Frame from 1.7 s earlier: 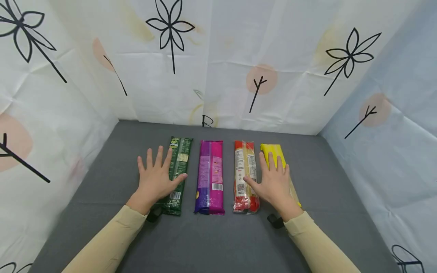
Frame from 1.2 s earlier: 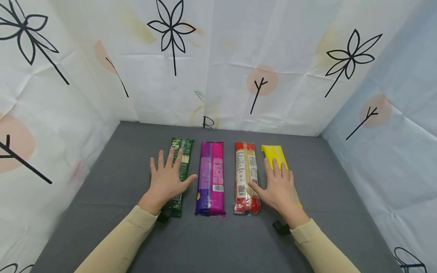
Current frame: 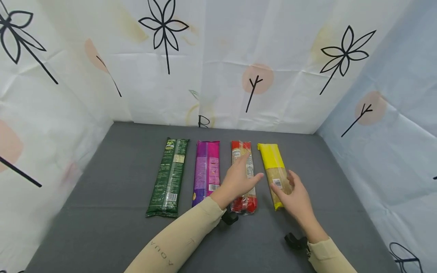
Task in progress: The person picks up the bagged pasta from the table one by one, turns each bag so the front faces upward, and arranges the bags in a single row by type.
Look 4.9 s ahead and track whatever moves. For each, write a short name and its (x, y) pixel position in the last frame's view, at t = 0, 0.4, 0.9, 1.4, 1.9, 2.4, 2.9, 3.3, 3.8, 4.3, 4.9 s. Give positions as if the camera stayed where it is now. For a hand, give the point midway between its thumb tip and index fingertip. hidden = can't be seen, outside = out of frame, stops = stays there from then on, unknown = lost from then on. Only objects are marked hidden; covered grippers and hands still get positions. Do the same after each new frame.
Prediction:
yellow spaghetti bag: (275, 174) (275, 174) (275, 173) (276, 174) (276, 174) (273, 171) (263, 165) (257, 165) (255, 167) (254, 170) (258, 172)
left hand: (256, 163) (266, 169) (273, 179) (273, 184) (272, 182) (267, 170) (261, 162) (255, 160) (251, 162) (252, 163) (255, 166)
right hand: (282, 178) (288, 184) (289, 189) (283, 190) (282, 187) (280, 181) (271, 185) (261, 188) (259, 192) (267, 184) (264, 187)

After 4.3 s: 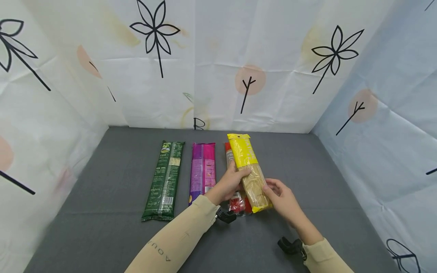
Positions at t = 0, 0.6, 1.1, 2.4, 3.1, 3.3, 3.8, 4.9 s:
yellow spaghetti bag: (249, 171) (253, 173) (261, 169) (265, 156) stops
left hand: (247, 164) (250, 166) (254, 168) (265, 179) (247, 159) (236, 156) (225, 156) (232, 159)
right hand: (262, 184) (260, 187) (266, 183) (273, 163) (267, 156) (260, 159) (248, 167) (243, 180)

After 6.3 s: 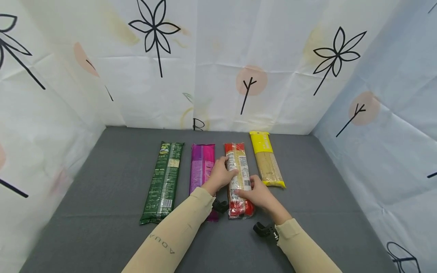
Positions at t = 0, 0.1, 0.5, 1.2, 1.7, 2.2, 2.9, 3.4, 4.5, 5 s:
red spaghetti bag: (239, 179) (239, 179) (239, 179) (238, 174) (232, 157) (227, 161) (225, 164) (223, 168) (229, 171) (233, 166)
left hand: (232, 163) (232, 163) (232, 163) (231, 160) (227, 153) (224, 152) (220, 155) (214, 154) (221, 160) (224, 162)
right hand: (240, 188) (240, 187) (239, 186) (240, 180) (240, 174) (235, 176) (231, 182) (233, 177) (236, 180) (240, 174)

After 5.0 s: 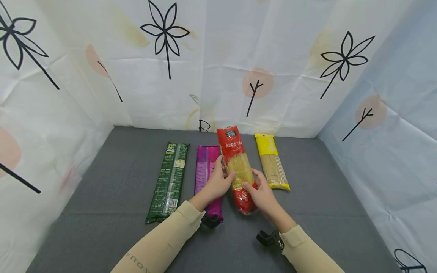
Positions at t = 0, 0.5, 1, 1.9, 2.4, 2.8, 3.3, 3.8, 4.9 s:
left hand: (229, 163) (240, 178) (240, 180) (238, 181) (238, 181) (237, 180) (224, 172) (201, 157) (202, 157)
right hand: (245, 176) (250, 170) (250, 168) (250, 171) (249, 171) (250, 171) (244, 164) (223, 173) (212, 193)

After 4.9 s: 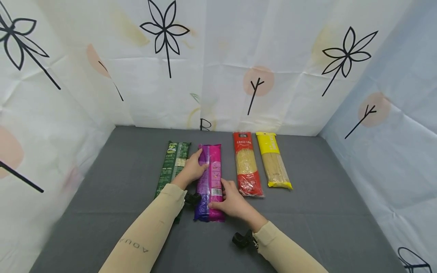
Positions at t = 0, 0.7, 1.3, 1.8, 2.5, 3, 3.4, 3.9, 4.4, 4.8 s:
purple and pink spaghetti bag: (210, 181) (211, 184) (210, 185) (210, 183) (215, 178) (217, 168) (216, 161) (207, 161) stops
left hand: (203, 156) (203, 151) (198, 148) (197, 145) (200, 145) (205, 150) (203, 146) (202, 147) (195, 148) (194, 147)
right hand: (213, 192) (215, 196) (215, 193) (213, 188) (218, 182) (222, 174) (221, 171) (213, 175) (208, 180) (207, 182)

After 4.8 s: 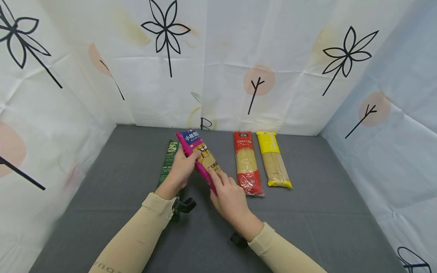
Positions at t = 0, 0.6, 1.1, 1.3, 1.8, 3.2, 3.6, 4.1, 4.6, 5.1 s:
purple and pink spaghetti bag: (206, 163) (202, 166) (203, 168) (199, 169) (199, 171) (216, 161) stops
left hand: (194, 146) (190, 144) (188, 144) (187, 143) (187, 145) (206, 169) (206, 172) (206, 176) stops
right hand: (207, 181) (208, 183) (213, 181) (213, 184) (209, 190) (218, 177) stops

